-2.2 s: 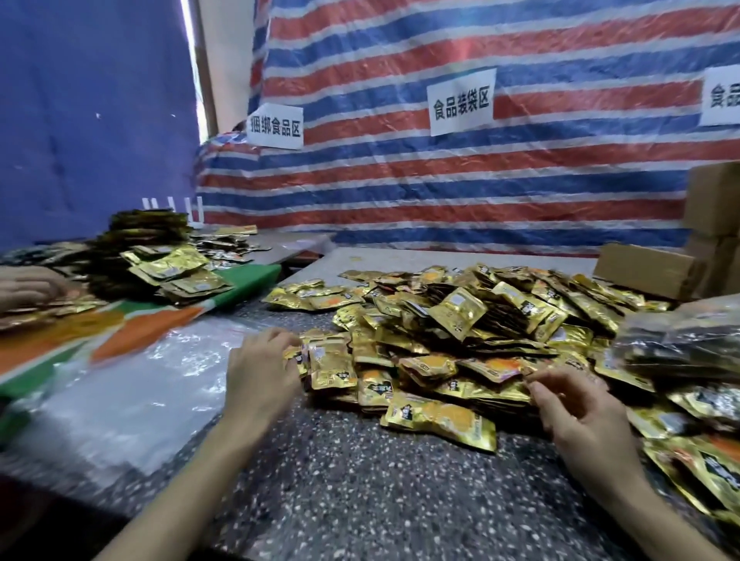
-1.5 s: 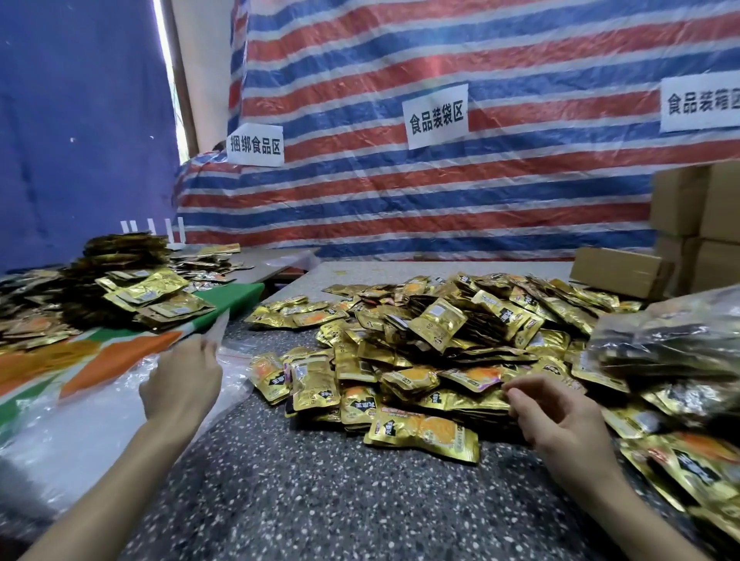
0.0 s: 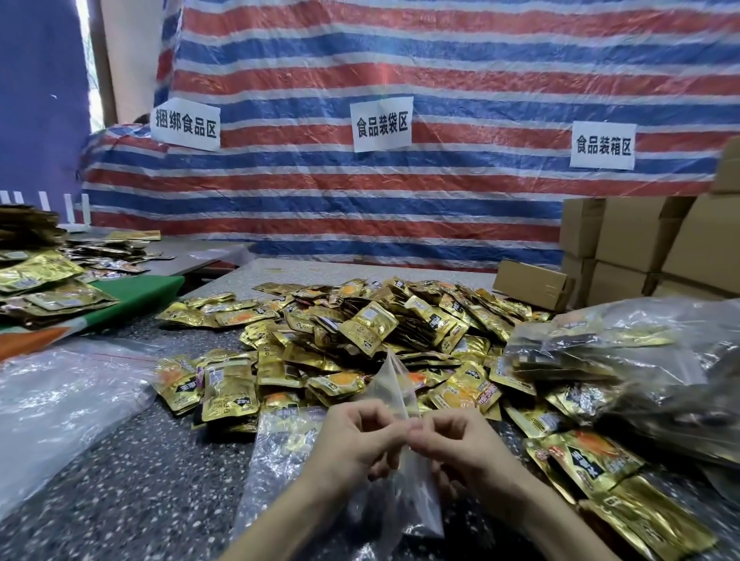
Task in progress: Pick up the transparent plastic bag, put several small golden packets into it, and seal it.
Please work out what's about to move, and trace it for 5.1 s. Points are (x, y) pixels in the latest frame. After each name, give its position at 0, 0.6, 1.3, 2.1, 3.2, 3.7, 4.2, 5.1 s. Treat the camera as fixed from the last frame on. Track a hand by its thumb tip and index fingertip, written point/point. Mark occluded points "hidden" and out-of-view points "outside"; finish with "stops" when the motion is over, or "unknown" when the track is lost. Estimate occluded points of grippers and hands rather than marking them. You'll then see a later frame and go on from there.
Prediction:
transparent zip bag: (341, 474) (403, 426) (442, 458) (391, 453) (396, 427) (374, 423) (347, 409) (308, 397)
bundle of golden packets: hidden hidden hidden hidden (443, 333) (401, 462) (378, 454) (340, 442)
left hand: (428, 426)/(403, 444) (382, 347)/(367, 372) (395, 381)/(415, 353) (372, 365)/(374, 358) (346, 354)/(353, 346) (325, 334)/(329, 327) (303, 324)/(303, 314) (301, 330)/(306, 321)
right hand: (400, 445)/(420, 463) (486, 378)/(458, 368) (464, 385)/(491, 415) (458, 395)/(455, 373) (472, 331)/(449, 324) (434, 378)/(437, 372) (420, 332)/(415, 317) (356, 331)/(364, 333)

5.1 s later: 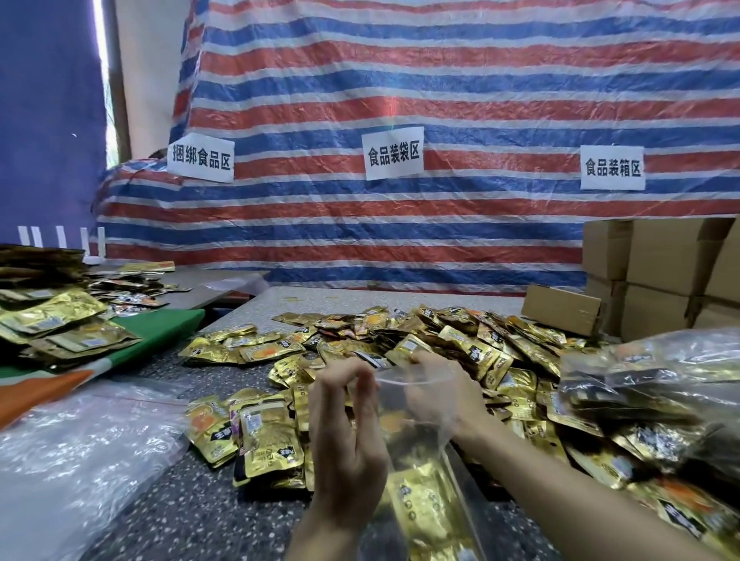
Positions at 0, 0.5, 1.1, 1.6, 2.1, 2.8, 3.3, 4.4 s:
transparent zip bag: (422, 474) (435, 484) (446, 497) (445, 492) (499, 467) (531, 453) (544, 479) (550, 499)
bundle of golden packets: (430, 515) (439, 528) (458, 547) outside (525, 507) (555, 478) (566, 503) (577, 522)
bundle of golden packets: (408, 354) (469, 303) (462, 366) (448, 459) (480, 506) (519, 499) (542, 542) outside
left hand: (369, 379)/(375, 370) (387, 381)/(397, 378) (376, 381)/(388, 372) (373, 370)/(379, 361) (412, 354)/(413, 342) (440, 355)/(445, 365) (478, 368)/(484, 379) (503, 374)/(513, 396)
right hand: (401, 369)/(409, 371) (516, 297)/(494, 305) (467, 343)/(460, 358) (493, 428)/(484, 423) (580, 366)/(558, 355) (624, 361)/(603, 338) (551, 377)/(495, 326) (496, 381)/(505, 384)

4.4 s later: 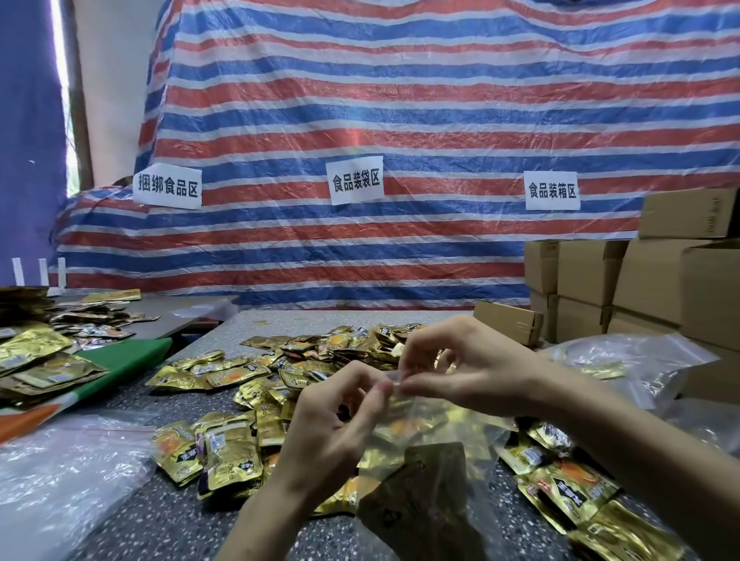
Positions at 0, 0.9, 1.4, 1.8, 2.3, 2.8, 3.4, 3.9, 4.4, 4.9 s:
transparent zip bag: (434, 474) (440, 472) (444, 474) (449, 477) (472, 468) (574, 337) (531, 351) stops
transparent zip bag: hidden hidden hidden hidden hidden hidden hidden outside (13, 532) (299, 422)
bundle of golden packets: (442, 486) (447, 488) (451, 486) (456, 492) (469, 479) hidden hidden hidden hidden hidden
bundle of golden packets: (407, 515) (409, 518) (418, 517) (426, 523) (440, 500) hidden hidden hidden hidden hidden
left hand: (395, 383)/(401, 399) (371, 383)/(384, 392) (373, 380)/(385, 394) (374, 375)/(387, 392) (404, 372)/(418, 365) (433, 403)/(440, 385) (423, 415)/(434, 407) (228, 440)/(232, 419) (109, 487)/(108, 491) (340, 417)/(342, 415)
right hand: (396, 389)/(403, 391) (479, 394)/(479, 394) (510, 399)/(521, 406) (533, 408)/(532, 409) (473, 502)/(478, 496) (560, 334)/(553, 335) (450, 379)/(455, 414) (383, 429)/(383, 462) (391, 432)/(390, 464) (417, 408)/(432, 449)

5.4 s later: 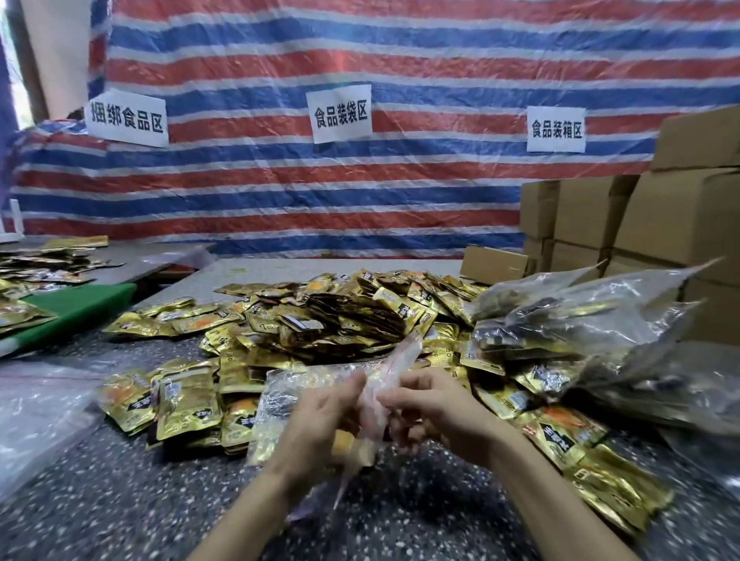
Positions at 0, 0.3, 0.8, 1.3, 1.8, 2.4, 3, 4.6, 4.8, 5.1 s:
transparent zip bag: (335, 422) (337, 445) (375, 400) (366, 394) (364, 345) (354, 368) (334, 403) hidden (297, 287) (316, 316)
bundle of golden packets: hidden hidden hidden hidden (456, 291) (440, 250) (400, 340) hidden hidden hidden
bundle of golden packets: hidden hidden hidden hidden hidden hidden hidden (443, 286) (430, 266) (398, 205)
left hand: (367, 378)/(373, 433) (372, 389)/(375, 403) (333, 332)/(350, 320) (364, 378)/(364, 385) (368, 382)/(366, 380) (364, 379)/(361, 384) (365, 363)/(357, 356) unknown
right hand: (371, 404)/(384, 416) (369, 420)/(369, 427) (440, 348)/(459, 360) (417, 309)/(426, 357) (440, 319)/(451, 301) (432, 244)/(442, 260) (389, 339)/(393, 327) (451, 295)/(446, 303) (443, 266)/(442, 273) (407, 202)/(403, 211)

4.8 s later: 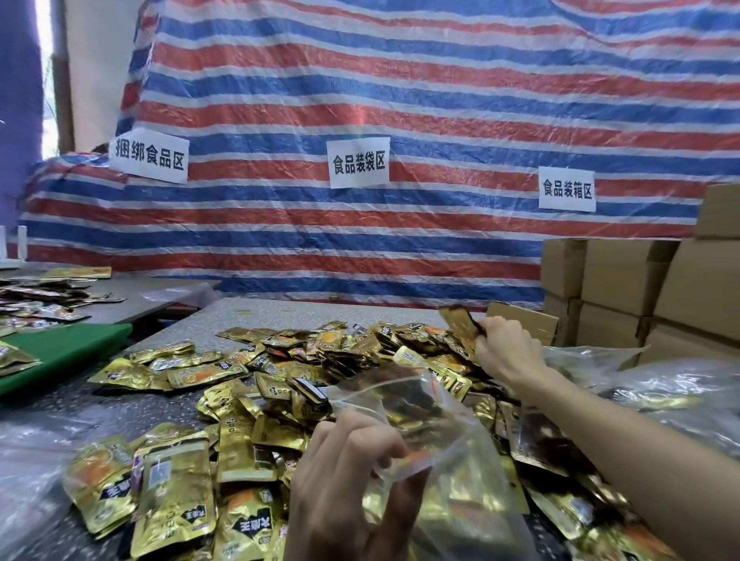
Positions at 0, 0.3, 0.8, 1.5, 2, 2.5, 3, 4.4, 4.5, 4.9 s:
transparent zip bag: (445, 474) (454, 495) (486, 521) (469, 523) outside (530, 558) outside outside outside outside
bundle of golden packets: (465, 330) (453, 269) (464, 377) outside outside outside outside outside outside outside
left hand: (429, 448)/(409, 454) (425, 444)/(407, 443) (435, 439)/(417, 432) (396, 410)/(410, 372) (413, 466)/(381, 417) (406, 444)/(388, 408) (434, 426)/(413, 414) (446, 449)/(448, 446) (451, 453)/(450, 451) (459, 453)/(464, 463)
right hand: (481, 331)/(478, 337) (465, 266)/(458, 275) (441, 370)/(463, 394) (561, 520)/(591, 497) (674, 459)/(666, 453) (664, 463)/(620, 405) (714, 498)/(656, 446) (456, 444)/(451, 457) (457, 446)/(449, 459) (471, 446)/(451, 447)

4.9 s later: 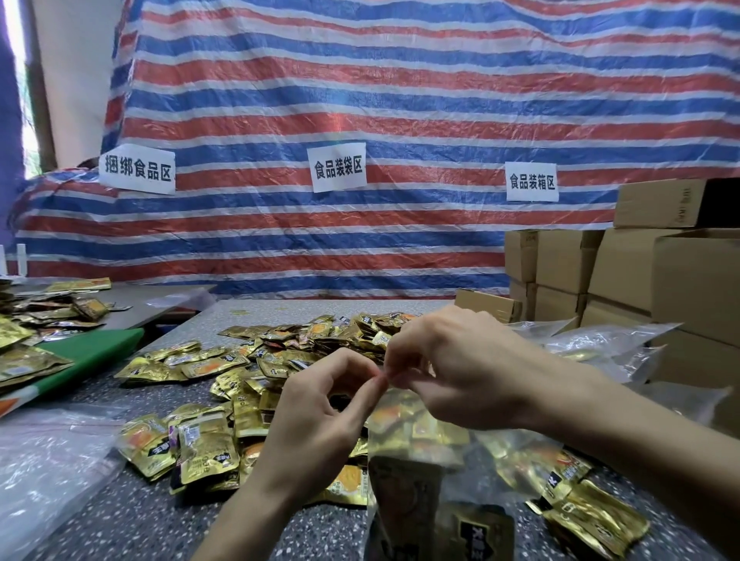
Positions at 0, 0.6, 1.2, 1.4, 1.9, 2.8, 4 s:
transparent zip bag: (449, 474) (451, 471) (443, 462) (448, 459) (412, 441) (453, 429) (539, 352)
bundle of golden packets: (475, 534) (477, 538) (477, 536) (480, 537) (455, 515) (480, 497) hidden
bundle of golden packets: (405, 509) (406, 511) (406, 509) (409, 508) (380, 489) (418, 451) hidden
left hand: (386, 380)/(388, 384) (379, 366)/(383, 370) (359, 363)/(365, 362) (366, 358)/(371, 359) (306, 349)/(321, 353) (379, 348)/(379, 339) (374, 391)/(378, 390)
right hand: (391, 373)/(382, 377) (407, 366)/(410, 371) (505, 383)/(507, 391) (533, 383)/(526, 390) (580, 389)/(607, 408) (476, 371)/(459, 380) (470, 311)/(483, 278)

